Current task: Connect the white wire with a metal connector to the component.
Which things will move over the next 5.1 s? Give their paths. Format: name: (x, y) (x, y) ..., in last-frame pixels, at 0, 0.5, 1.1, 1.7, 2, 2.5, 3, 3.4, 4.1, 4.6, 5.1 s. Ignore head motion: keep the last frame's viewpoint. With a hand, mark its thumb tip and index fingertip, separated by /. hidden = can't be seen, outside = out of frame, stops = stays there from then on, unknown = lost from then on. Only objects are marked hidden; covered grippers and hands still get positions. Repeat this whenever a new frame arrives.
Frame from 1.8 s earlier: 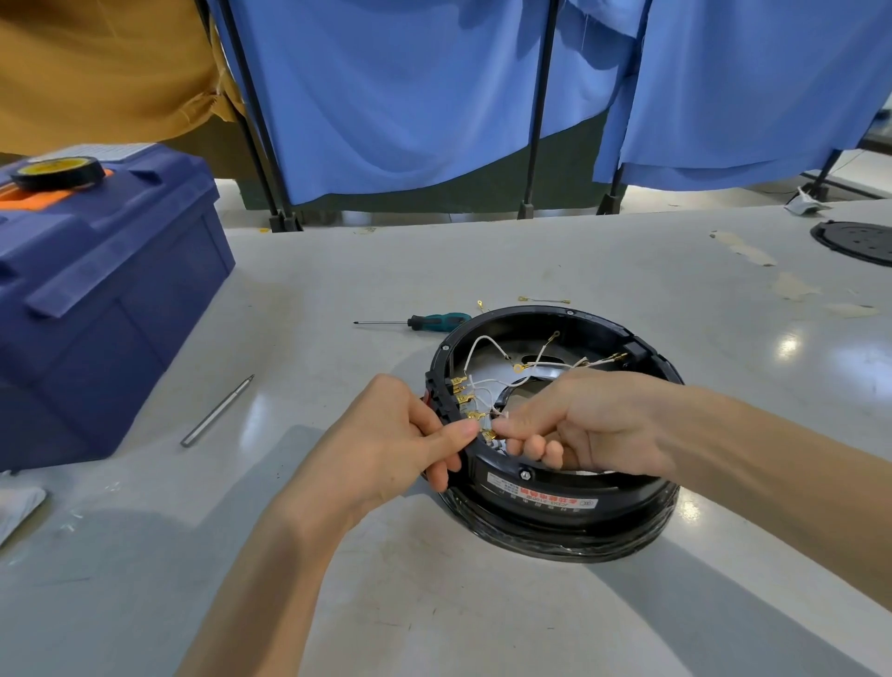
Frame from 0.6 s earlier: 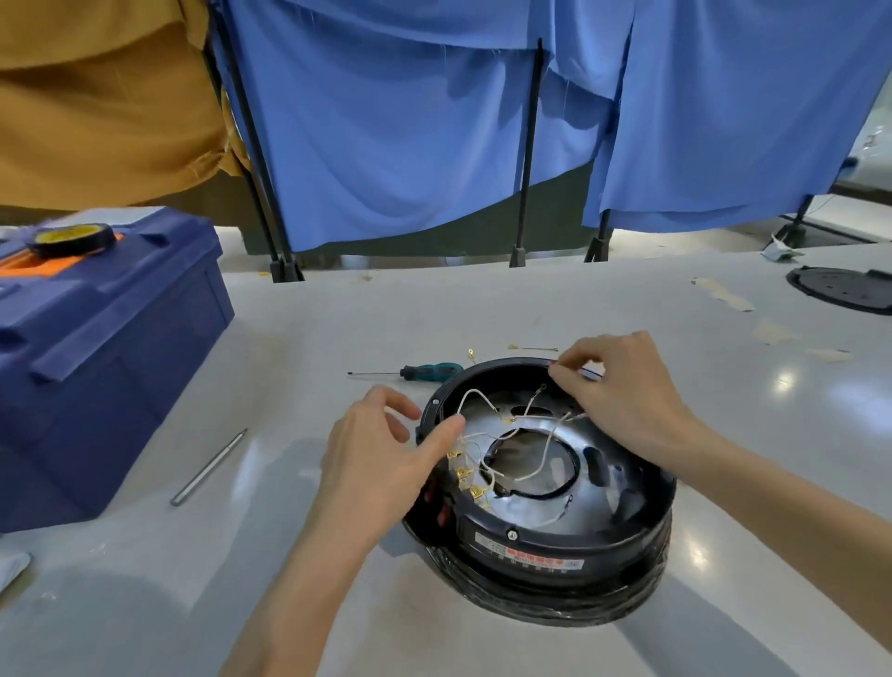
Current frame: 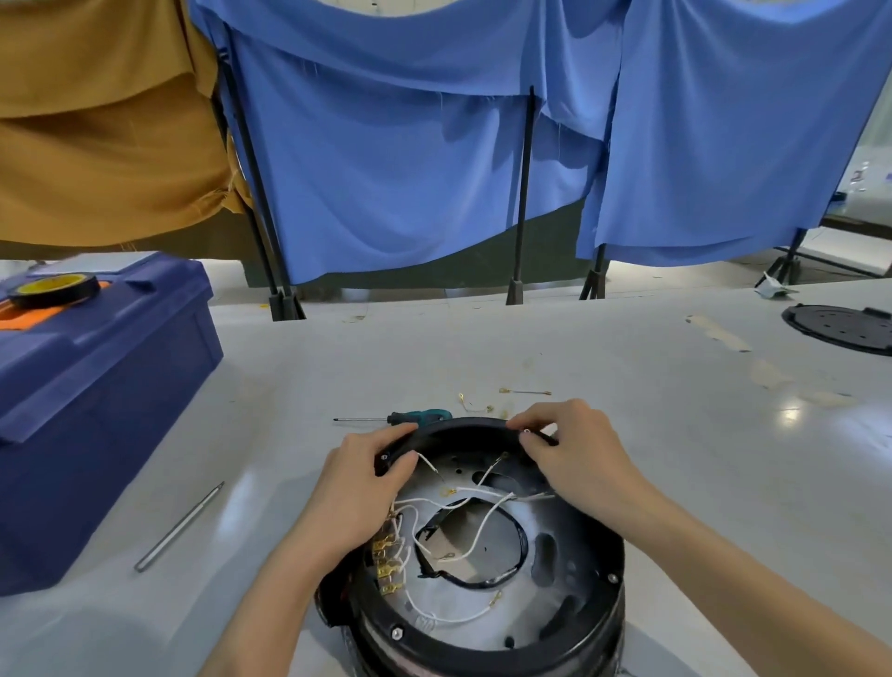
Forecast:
round black cooker base: (479, 556) (482, 531) (486, 521) (482, 530) (479, 529) (482, 555) (482, 555) (482, 555) (486, 574) stops
branched white wire with brass connectors: (470, 408) (470, 408) (478, 404) (476, 389) (478, 382) (448, 428) (451, 442) (454, 445) (421, 501) (397, 533) (391, 536)
left hand: (414, 449)/(422, 420) (424, 443)/(440, 426) (423, 443)/(443, 427) (421, 442)/(421, 416) (422, 426)/(406, 372) (436, 442)/(445, 434) (436, 448)/(439, 432) (453, 455)/(423, 444) (372, 473)/(381, 449) (364, 476)/(371, 467) (363, 472)/(328, 536)
right hand: (530, 432)/(505, 427) (504, 402)/(489, 394) (484, 396)/(481, 396) (482, 385)/(487, 384) (473, 381)/(473, 374) (464, 426)/(450, 415) (456, 424)/(449, 421) (448, 417)/(448, 428) (426, 470)/(428, 482) (411, 528)/(416, 525) (404, 533)/(408, 533)

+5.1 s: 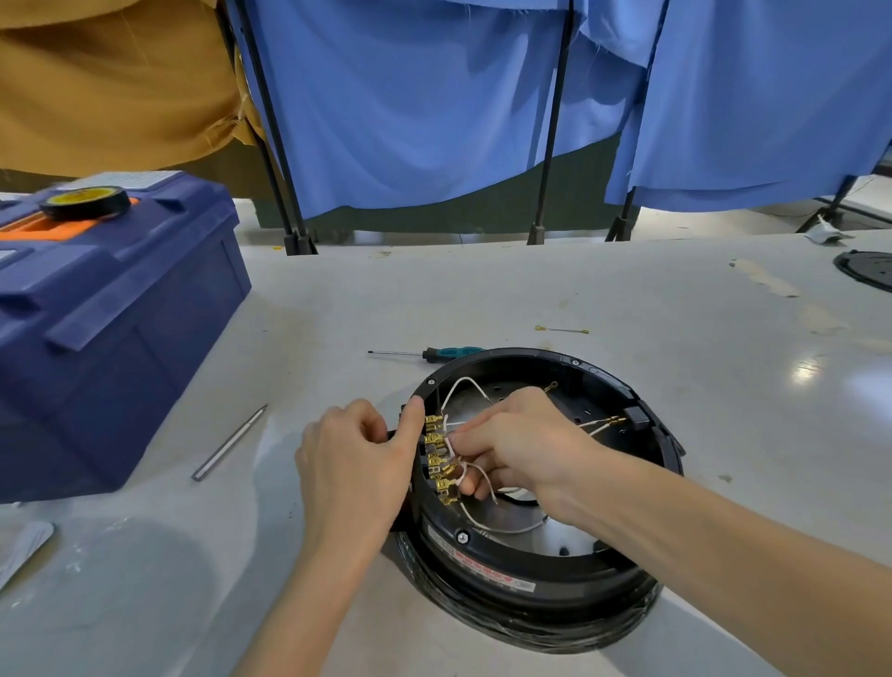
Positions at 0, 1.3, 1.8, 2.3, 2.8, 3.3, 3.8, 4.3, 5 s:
branched white wire with brass connectors: (454, 449) (458, 447) (488, 413) (464, 380) (501, 402) (476, 437) (459, 442) stops
left hand: (415, 394)/(382, 452) (421, 392)/(382, 467) (472, 410)/(476, 381) (440, 388)/(441, 401) (421, 371)/(435, 411) (421, 394)/(387, 475) (414, 391)/(396, 465) (413, 390)/(400, 460) (418, 391)/(404, 458)
right hand: (456, 453)/(457, 454) (457, 448)/(457, 456) (483, 395)/(479, 408) (503, 383)/(472, 395) (484, 413)/(487, 415) (471, 444)/(470, 456) (455, 448)/(459, 452) (450, 449)/(448, 447) (460, 447)/(457, 449)

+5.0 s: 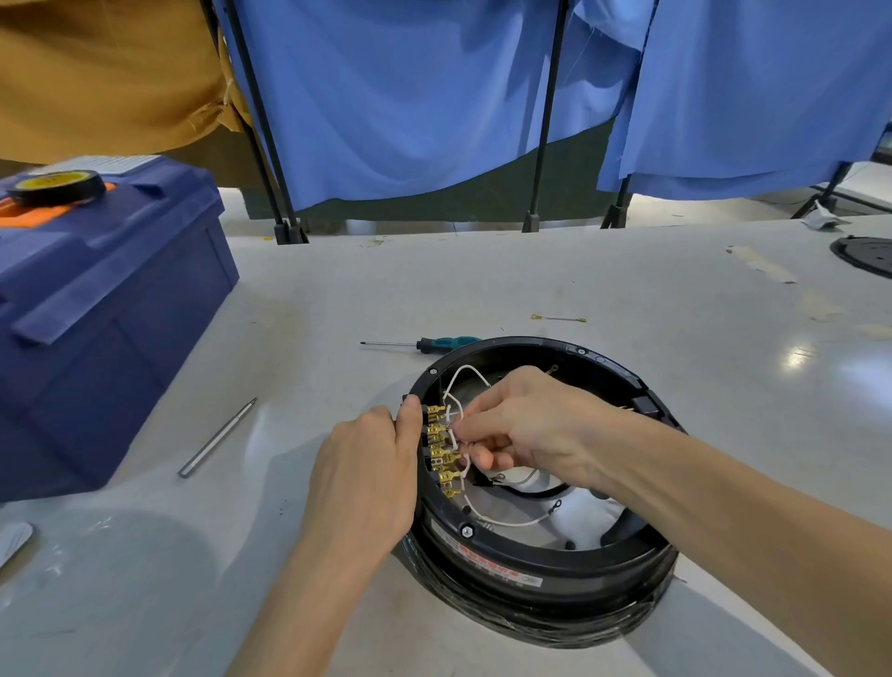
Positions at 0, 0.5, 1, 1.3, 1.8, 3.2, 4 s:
left hand: (411, 383)/(398, 453) (414, 384)/(390, 458) (434, 401)/(386, 466) (432, 402)/(383, 465) (435, 405)/(380, 467) (435, 406)/(378, 478) (432, 405)/(383, 471)
right hand: (455, 440)/(452, 443) (454, 440)/(451, 449) (454, 464)/(451, 470) (459, 456)/(448, 463) (462, 475)/(458, 481) (458, 462)/(468, 469) (458, 457)/(462, 463)

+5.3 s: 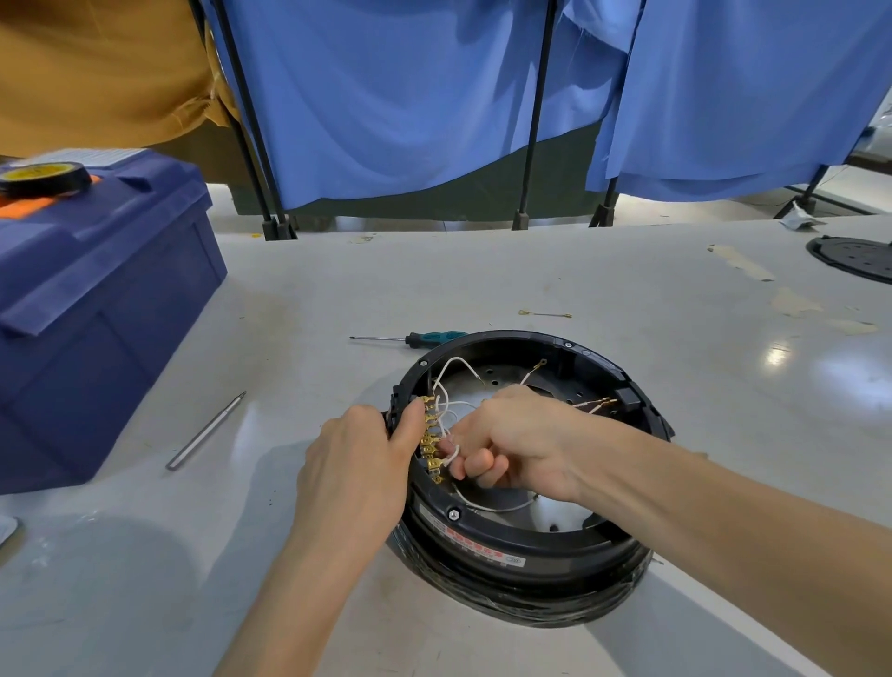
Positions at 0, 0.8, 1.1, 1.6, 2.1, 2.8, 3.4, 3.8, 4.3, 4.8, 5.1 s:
round black cooker base: (525, 475) (523, 476) (525, 476) (519, 479) (513, 467) (510, 456) (513, 452) (519, 465) stops
white wire with brass connectors: hidden hidden hidden hidden hidden (528, 320) (529, 292) (501, 282) (503, 262) (538, 293) (528, 343)
left hand: (419, 393)/(370, 458) (420, 393)/(367, 457) (420, 391)/(372, 457) (426, 397)/(360, 451) (427, 336)/(421, 350) (462, 340)/(474, 320) (476, 334)/(480, 314) (486, 293)/(495, 292) (497, 275)/(504, 276) (509, 264)/(517, 241) (500, 339)/(520, 317)
right hand: (464, 465)/(447, 451) (443, 457)/(442, 459) (440, 458)/(440, 458) (455, 450)/(444, 452) (546, 316)/(528, 319) (545, 329)/(532, 322) (536, 300)/(543, 298) (507, 307)/(509, 289) (514, 281)/(503, 273) (525, 268)/(521, 283) (508, 342)/(507, 362)

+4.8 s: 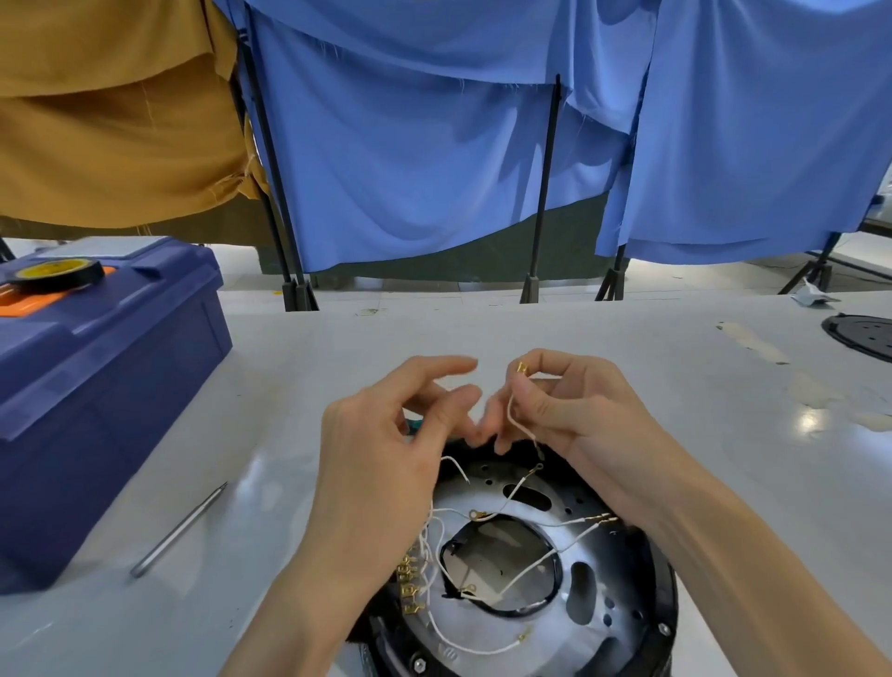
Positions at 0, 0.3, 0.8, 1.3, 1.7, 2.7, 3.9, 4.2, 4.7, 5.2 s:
round black cooker base: (516, 567) (516, 567) (516, 567) (516, 567) (522, 577) (522, 582) (514, 578) (482, 567) (478, 555) (481, 550)
white wire with brass connectors: (513, 416) (495, 483) (481, 504) (494, 568) (454, 582) (435, 585) (438, 573) stops
left hand: (482, 387)/(490, 364) (474, 465)/(493, 444) (437, 497)/(440, 505) (366, 480)/(368, 494) (369, 532)/(341, 627) (361, 554)/(364, 626) (415, 458)/(418, 420) (425, 449)/(431, 412) stops
right hand: (504, 382)/(500, 397) (482, 468)/(481, 491) (443, 509)/(445, 525) (456, 585)/(471, 607) (427, 614)/(432, 617) (419, 608)/(433, 623) (571, 460)/(542, 429) (555, 450)/(519, 423) (568, 406)/(557, 389) (559, 402)/(555, 407)

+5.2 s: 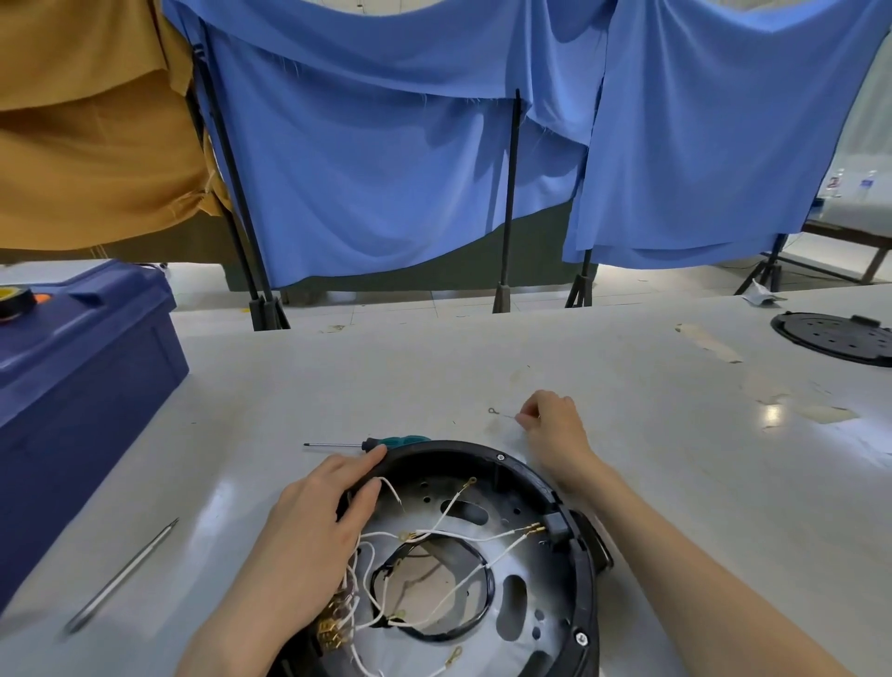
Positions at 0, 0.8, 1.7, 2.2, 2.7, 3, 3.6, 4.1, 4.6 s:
round black cooker base: (446, 572) (434, 597) (434, 597) (437, 611) (439, 624) stops
short white wire with brass connectors: (509, 416) (427, 483) (435, 487) (505, 607) (536, 592) (511, 567) (517, 560) stops
left hand: (380, 474)/(393, 435) (396, 483)/(421, 493) (445, 485)/(451, 486) (524, 589)/(526, 608) (536, 557)/(535, 564) (519, 545)/(524, 553) (525, 550)/(531, 565) (530, 544)/(533, 554) (526, 542)/(529, 554)
right hand: (525, 412)/(521, 418) (454, 487)/(444, 478) (453, 481)/(450, 486) (494, 462)/(482, 453) (510, 463)/(490, 460) (508, 468)/(492, 468) (516, 469)/(502, 484) stops

